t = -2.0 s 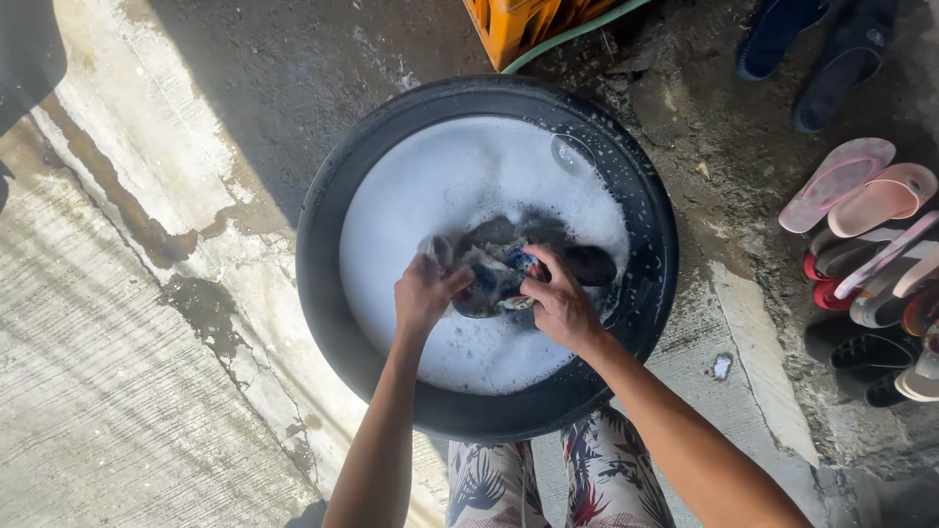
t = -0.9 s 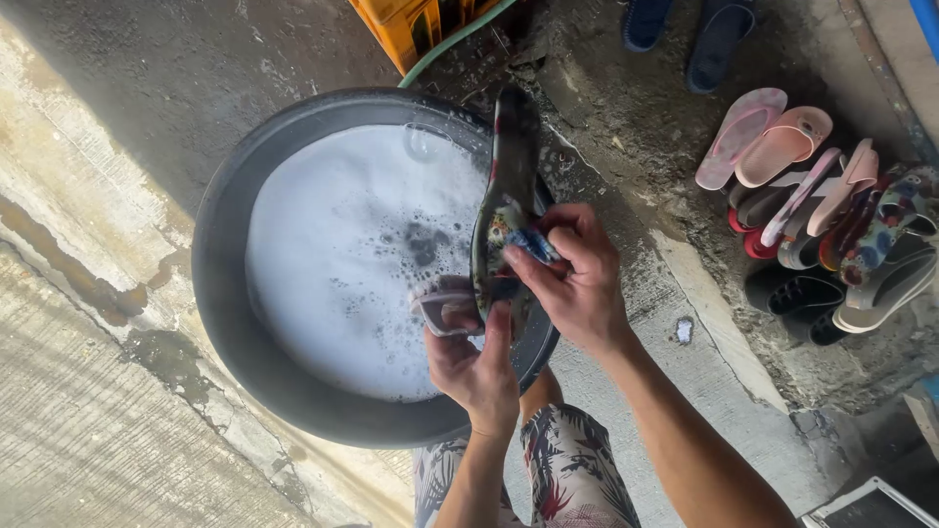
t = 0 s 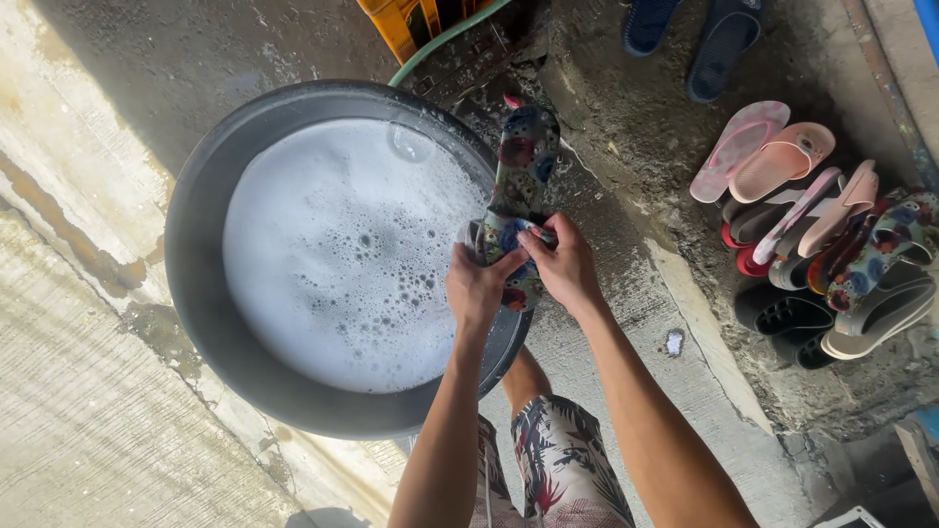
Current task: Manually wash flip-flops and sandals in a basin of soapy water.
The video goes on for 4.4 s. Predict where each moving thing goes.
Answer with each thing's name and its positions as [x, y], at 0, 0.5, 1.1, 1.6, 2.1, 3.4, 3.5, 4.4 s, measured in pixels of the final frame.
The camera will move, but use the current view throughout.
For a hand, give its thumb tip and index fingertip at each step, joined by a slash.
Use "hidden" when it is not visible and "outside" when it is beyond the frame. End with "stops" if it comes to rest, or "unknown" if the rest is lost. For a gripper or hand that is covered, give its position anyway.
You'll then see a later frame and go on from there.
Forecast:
colorful cartoon-print slide sandal: [519, 198] [522, 186] [552, 197] [540, 184] [534, 184] [535, 209] [531, 162] [521, 191]
white scrub brush: [472, 242] [482, 258] [487, 243] [502, 209] [518, 264] [525, 141] [520, 158] [511, 222]
left hand: [523, 254]/[485, 259] [519, 260]/[494, 258] [514, 249]/[493, 264] [500, 217]/[511, 222] [508, 245]/[519, 255] [531, 133]/[529, 149] [525, 173]/[525, 184] [517, 202]/[516, 208]
right hand: [524, 234]/[539, 239] [505, 211]/[531, 241] [531, 223]/[559, 234] [552, 210]/[566, 226] [551, 195]/[558, 215] [547, 201]/[547, 209] [547, 200]/[546, 205] [544, 208]/[547, 211]

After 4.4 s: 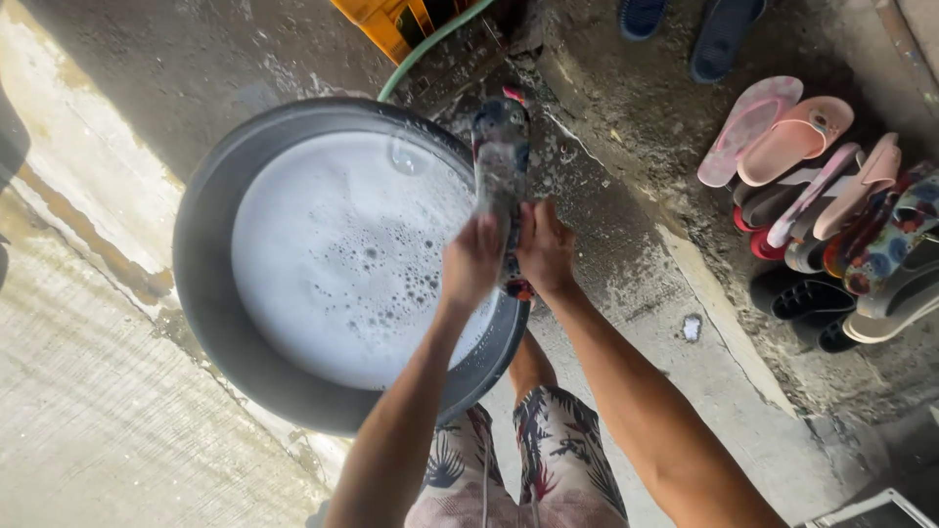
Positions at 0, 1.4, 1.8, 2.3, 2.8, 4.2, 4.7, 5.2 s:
colorful cartoon-print slide sandal: [503, 188] [504, 189] [504, 187] [505, 185] [511, 204] [440, 220] [532, 197] [529, 187]
white scrub brush: [490, 223] [481, 291] [479, 289] [474, 227] [463, 162] [382, 277] [429, 280] [504, 224]
left hand: [493, 202]/[497, 207] [444, 263]/[470, 282] [453, 263]/[479, 273] [451, 196]/[477, 207] [443, 136]/[457, 180] [407, 278]/[404, 280] [450, 280]/[455, 282] [496, 217]/[504, 237]
right hand: [528, 203]/[532, 206] [531, 195]/[535, 212] [525, 197]/[531, 211] [528, 199]/[535, 212] [539, 200]/[535, 213] [445, 240]/[462, 259] [557, 213]/[561, 239] [558, 205]/[552, 214]

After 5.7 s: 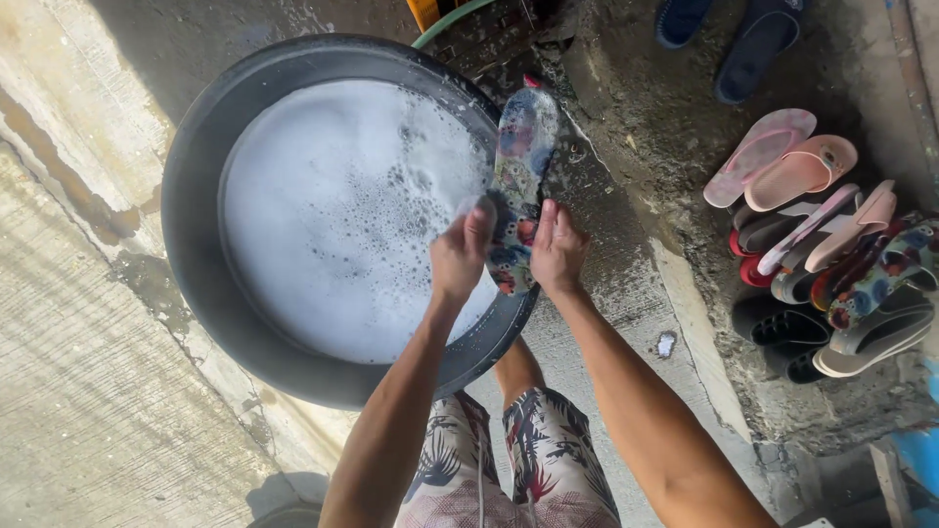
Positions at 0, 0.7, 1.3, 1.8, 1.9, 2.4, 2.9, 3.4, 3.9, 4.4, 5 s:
colorful cartoon-print slide sandal: [518, 188] [515, 187] [521, 199] [480, 219] [465, 212] [418, 221] [405, 214] [431, 204] [500, 217] [513, 226] [490, 221]
white scrub brush: [481, 223] [472, 219] [446, 225] [390, 253] [376, 252] [340, 243] [280, 218] [342, 251] [448, 229] [456, 210] [438, 174]
left hand: [495, 219]/[494, 235] [476, 214]/[484, 232] [441, 211]/[452, 221] [415, 264]/[409, 254] [406, 258]/[398, 248] [353, 258]/[351, 248] [311, 216]/[298, 205] [393, 251]/[369, 236] [465, 264]/[463, 235] [467, 248]/[482, 210] [451, 223]/[470, 183]
right hand: [548, 204]/[538, 218] [541, 206]/[532, 227] [550, 211]/[543, 220] [458, 258]/[482, 267] [444, 253]/[476, 262] [435, 260]/[416, 236] [401, 227]/[419, 189] [441, 240]/[471, 218] [520, 221]/[544, 160] [569, 205]/[586, 191] [544, 221]/[529, 194]

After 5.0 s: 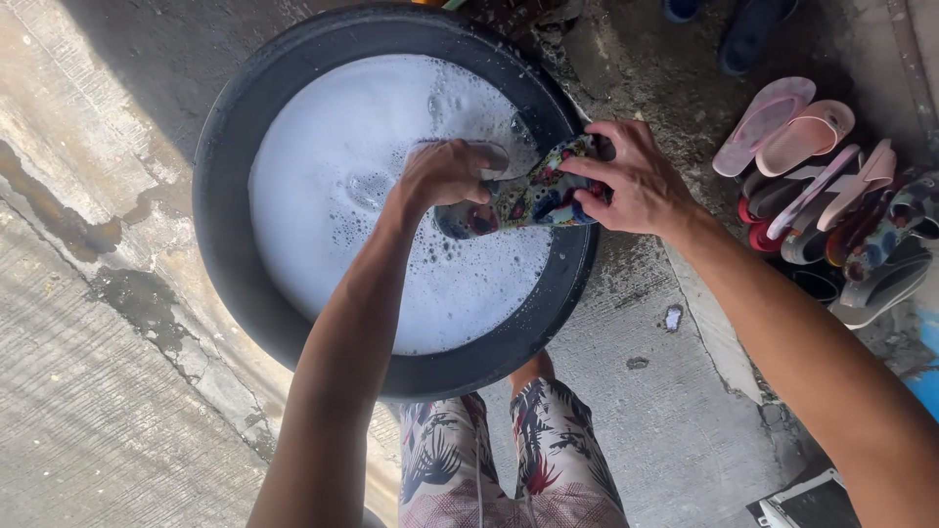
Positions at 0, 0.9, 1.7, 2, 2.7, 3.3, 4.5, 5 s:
colorful cartoon-print slide sandal: [525, 199] [542, 164] [545, 158] [549, 156] [542, 165] [546, 145] [551, 143] [555, 161]
white scrub brush: [469, 155] [568, 205] [565, 199] [552, 174] [494, 147] [563, 182] [568, 178] [548, 129]
left hand: [485, 204]/[501, 164] [590, 221]/[589, 203] [571, 189]/[571, 202] [544, 173]/[544, 184] [505, 142]/[485, 155] [575, 171]/[577, 178] [574, 158]/[580, 160] [562, 119]/[546, 126]
right hand: [582, 196]/[565, 169] [566, 239]/[599, 200] [563, 237]/[603, 197] [563, 226]/[597, 193] [565, 224]/[586, 202] [557, 222]/[591, 194] [559, 225]/[596, 196] [559, 232]/[596, 203]

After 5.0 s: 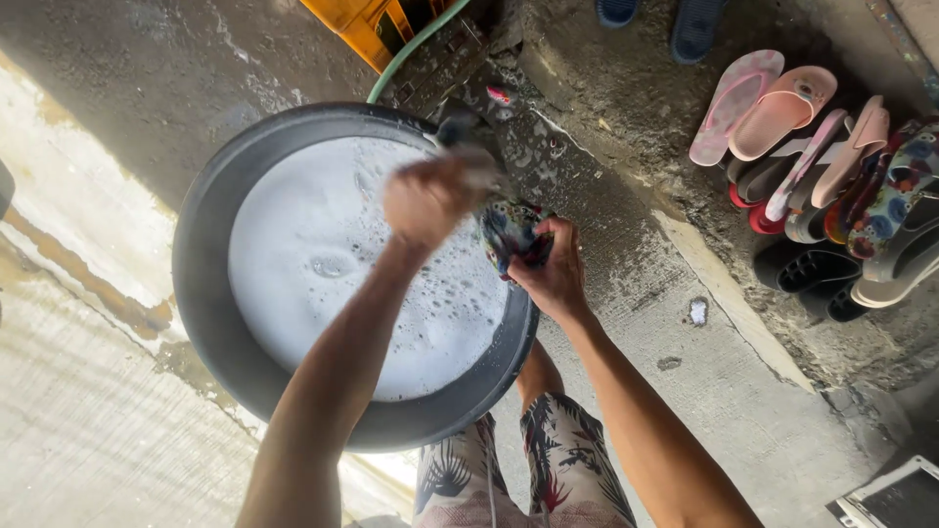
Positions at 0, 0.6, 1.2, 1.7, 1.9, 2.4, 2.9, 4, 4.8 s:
white scrub brush: [467, 172] [508, 229] [498, 217] [516, 227] [500, 199] [456, 160] [472, 223] [445, 152] [443, 141]
left hand: [476, 161]/[465, 169] [508, 200]/[498, 220] [500, 194]/[491, 192] [527, 214]/[530, 216] [488, 192]/[487, 203] [470, 158]/[448, 174] [475, 219]/[468, 223] [457, 140]/[462, 146] [452, 130]/[452, 135]

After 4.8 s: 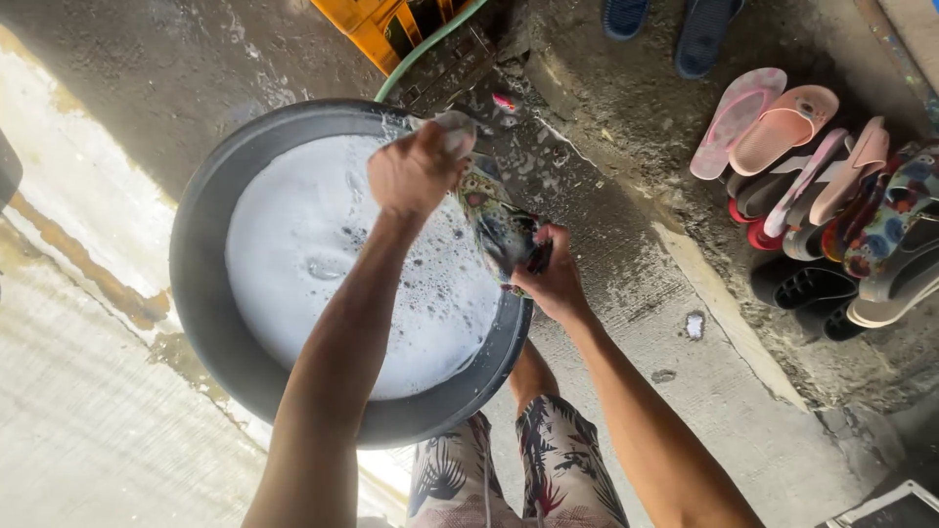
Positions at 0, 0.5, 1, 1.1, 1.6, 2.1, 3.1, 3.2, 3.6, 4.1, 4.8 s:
colorful cartoon-print slide sandal: [489, 202] [489, 206] [493, 217] [496, 214] [482, 214] [492, 219] [488, 220] [495, 228] [482, 210] [490, 233] [499, 221]
white scrub brush: [449, 139] [453, 140] [466, 165] [469, 151] [441, 128] [478, 179] [478, 170] [492, 205] [449, 120] [482, 207] [483, 184]
left hand: [459, 129]/[458, 133] [449, 134]/[463, 142] [462, 161]/[459, 159] [457, 149]/[465, 142] [442, 120]/[448, 120] [469, 169]/[469, 167] [466, 170]/[468, 149] [480, 193]/[490, 176] [489, 204]/[494, 190] [482, 191]/[489, 177] [503, 197]/[484, 191]

